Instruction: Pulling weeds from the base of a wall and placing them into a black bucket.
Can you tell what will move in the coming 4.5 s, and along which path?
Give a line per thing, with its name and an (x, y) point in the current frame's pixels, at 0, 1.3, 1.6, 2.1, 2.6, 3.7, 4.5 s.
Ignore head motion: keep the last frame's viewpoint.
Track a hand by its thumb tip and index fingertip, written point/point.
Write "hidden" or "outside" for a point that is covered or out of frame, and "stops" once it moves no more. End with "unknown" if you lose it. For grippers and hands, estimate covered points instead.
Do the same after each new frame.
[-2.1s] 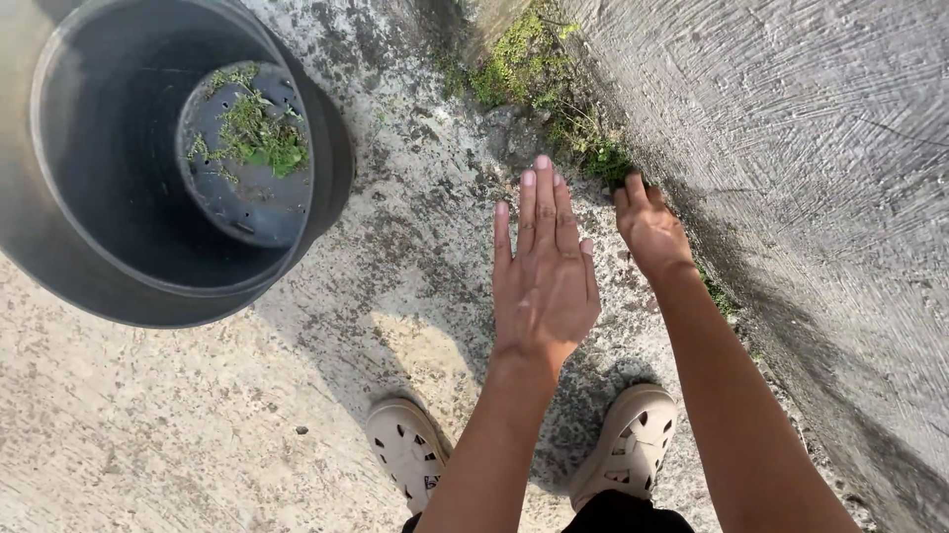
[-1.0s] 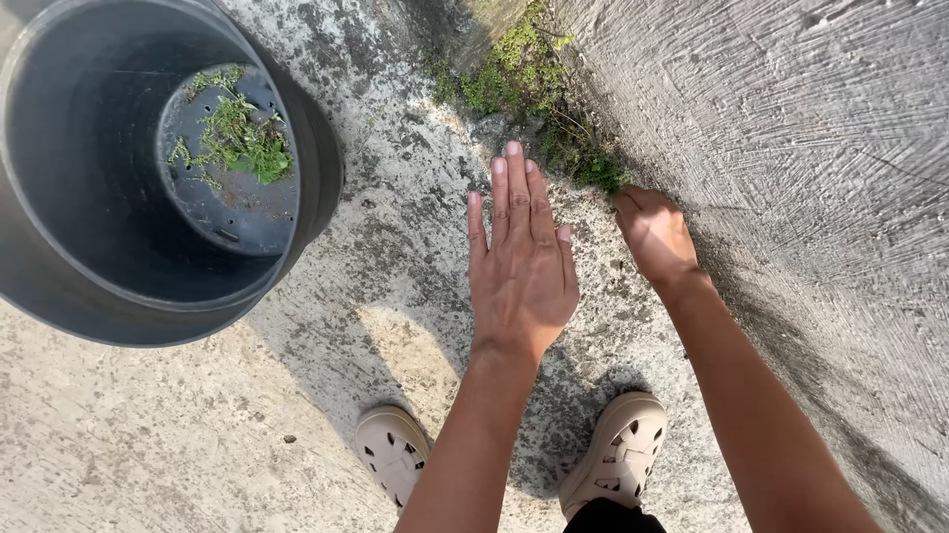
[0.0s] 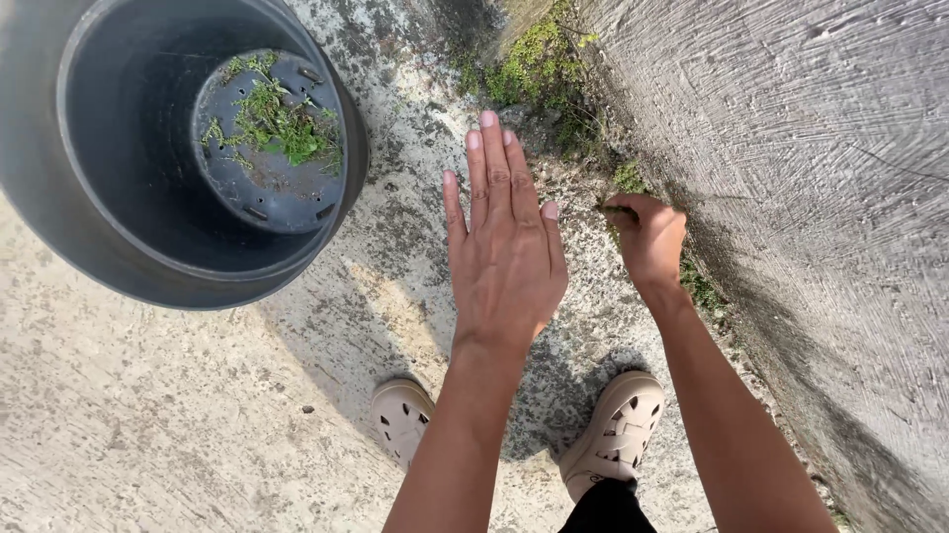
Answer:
small green weed clump: (629, 178) (629, 178) (629, 178) (629, 178) (623, 205) (610, 185) (547, 135)
left hand: (545, 200)/(503, 131) (535, 195)/(505, 110) (563, 207)/(541, 127) (582, 217)/(565, 135) (581, 214)/(563, 132) (540, 195)/(512, 116) (485, 156)/(445, 69)
right hand: (624, 214)/(617, 204) (614, 189)/(623, 216) (624, 204)/(611, 223) (619, 227)/(635, 232) (624, 219)/(617, 225) (597, 220)/(601, 216) (585, 140)/(577, 143)

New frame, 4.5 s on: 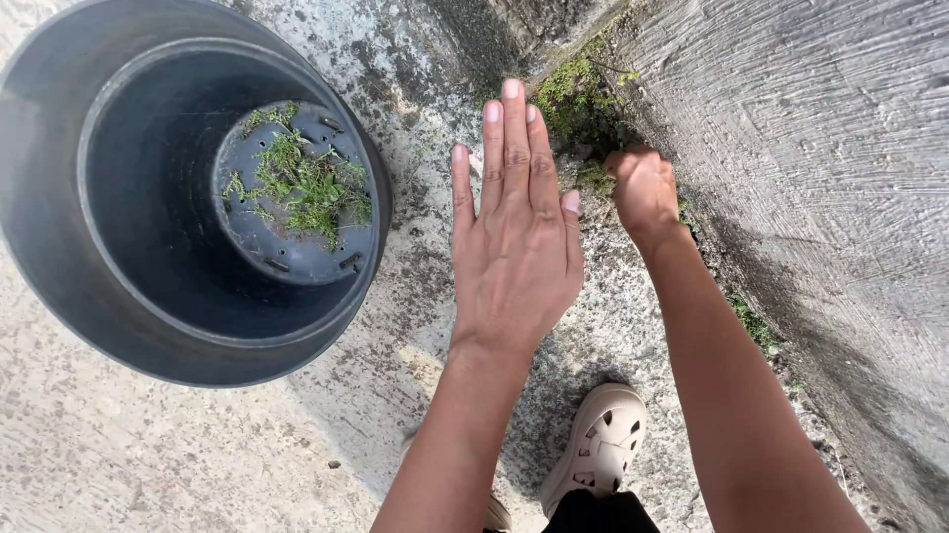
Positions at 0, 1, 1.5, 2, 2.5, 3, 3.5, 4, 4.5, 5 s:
light green mossy weed clump: (556, 92) (556, 92) (556, 92) (525, 117) (544, 99) (548, 109) (546, 114) (472, 139) hidden hidden
left hand: (565, 192)/(526, 107) (326, 143)/outside (380, 120)/(305, 30) (379, 118)/(303, 38) (413, 113)/(341, 19) (421, 106)/(346, 15) (400, 105)/(325, 11) outside unknown
right hand: (635, 162)/(626, 164) (401, 174)/(370, 172) (496, 103)/(520, 111) (512, 113)/(521, 119) (517, 101)/(551, 86) (524, 116)/(540, 106) (542, 120)/(544, 110) (430, 137)/(425, 133) (417, 120)/(395, 119) (578, 79)/(566, 86)

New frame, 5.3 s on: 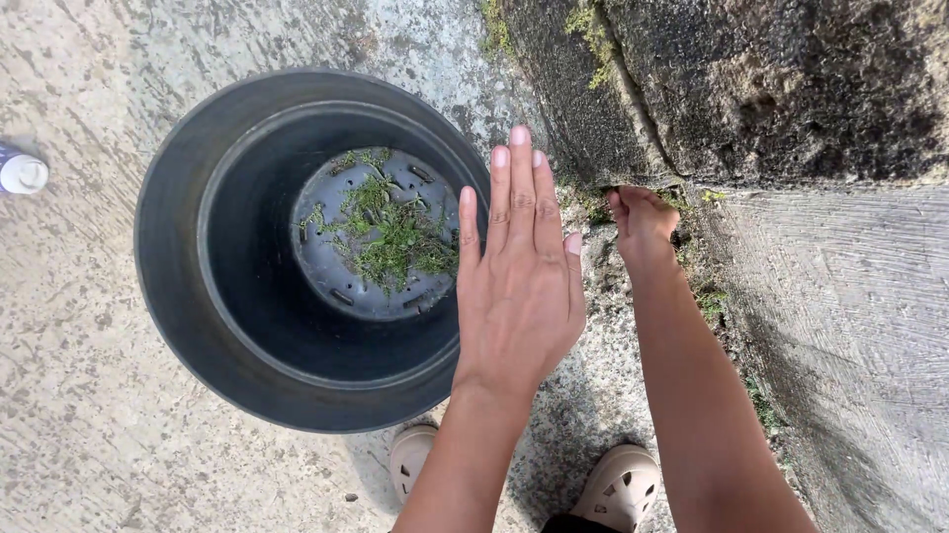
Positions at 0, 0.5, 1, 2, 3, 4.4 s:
small weed bits with roots: (617, 192) (630, 197) (638, 197) hidden (622, 209) (609, 231)
left hand: (569, 236)/(533, 153) (589, 232)/(556, 145) (589, 236)/(556, 150) (596, 246)/(563, 162) (591, 236)/(560, 147) (607, 251)/(552, 132)
right hand: (623, 189)/(621, 187) (645, 184)/(638, 190) (646, 189)/(644, 185) (671, 183)/(657, 186) (634, 205)/(629, 198) (591, 228)/(589, 218)

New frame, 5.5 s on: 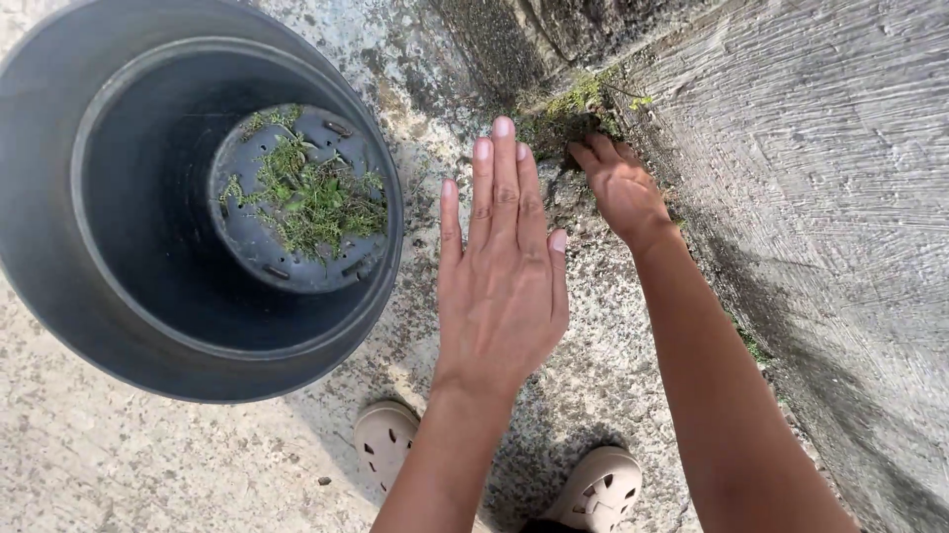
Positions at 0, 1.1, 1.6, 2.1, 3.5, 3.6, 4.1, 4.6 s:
weed clump with soil: hidden (632, 191) (632, 191) (644, 236) (622, 212) (622, 212) (630, 221) (330, 251)
left hand: (555, 230)/(518, 142) (572, 240)/(540, 160) (596, 258)/(569, 180) (606, 265)/(581, 190) (608, 269)/(588, 192) (602, 265)/(582, 190) (567, 254)/(530, 169) (91, 284)/outside
right hand: (616, 180)/(580, 144) (621, 234)/(607, 225) (603, 208)/(588, 192) (649, 246)/(636, 242) (623, 208)/(615, 209) (626, 223)/(621, 214) (629, 221)/(624, 228) (380, 224)/(373, 223)

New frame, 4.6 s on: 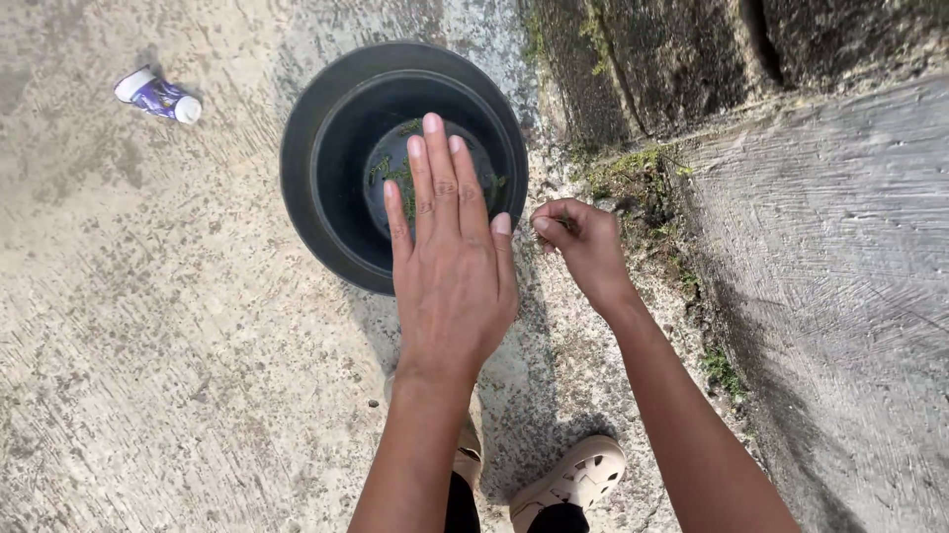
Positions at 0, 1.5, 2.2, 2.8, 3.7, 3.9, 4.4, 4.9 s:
black plastic bucket: (402, 167) (406, 161) (410, 146) (340, 59) (420, 221) (427, 255) (425, 272) (448, 183)
left hand: (495, 214)/(447, 140) (294, 130)/(237, 60) (265, 105)/(206, 29) outside (386, 383)/(301, 310) (411, 458)/(328, 386) (428, 456)/(366, 391) (487, 292)/(456, 231)
right hand: (537, 223)/(531, 221) (488, 157)/(501, 88) (505, 154)/(519, 102) (492, 112)/(518, 27) (558, 275)/(575, 215) (561, 324)/(590, 266) (543, 339)/(574, 287) (527, 268)/(557, 229)

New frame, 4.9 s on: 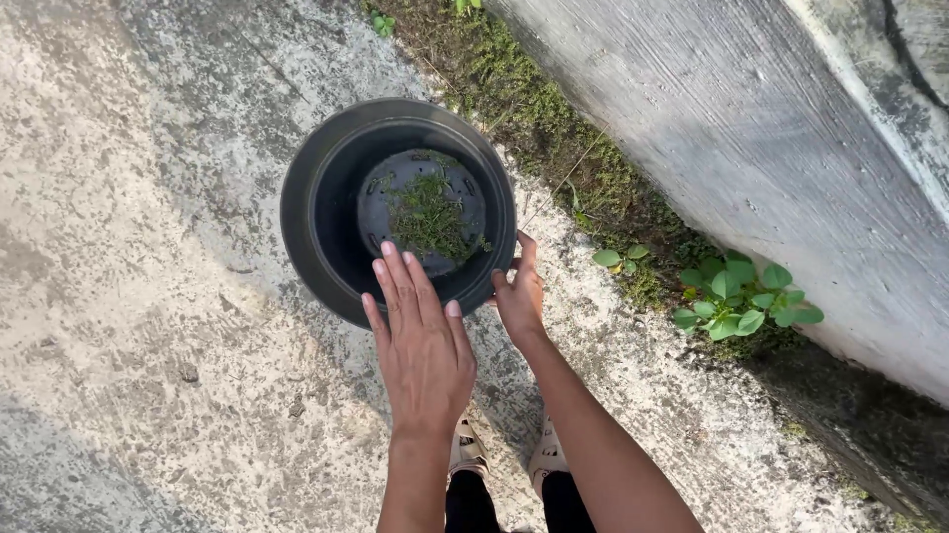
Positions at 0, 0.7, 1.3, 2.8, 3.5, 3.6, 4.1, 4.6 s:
black plastic bucket: (399, 215) (421, 209) stops
thin dry twig: (575, 164) (575, 164) (605, 184) (478, 181) stops
small broadleaf weed: (621, 259) (621, 259) (621, 259) (627, 263) (629, 278) (629, 280) (631, 290) (637, 267)
left hand: (449, 302)/(404, 253) (467, 246)/(434, 204) (467, 249)/(431, 203) (594, 271)/(578, 222) (597, 278)/(587, 232) stops
right hand: (499, 275)/(517, 231) (539, 215)/(542, 201) (564, 225)/(558, 209) (622, 252)/(621, 262) (630, 274)/(643, 289) (617, 271)/(637, 290) (627, 278)/(623, 286) (619, 257)/(630, 281)

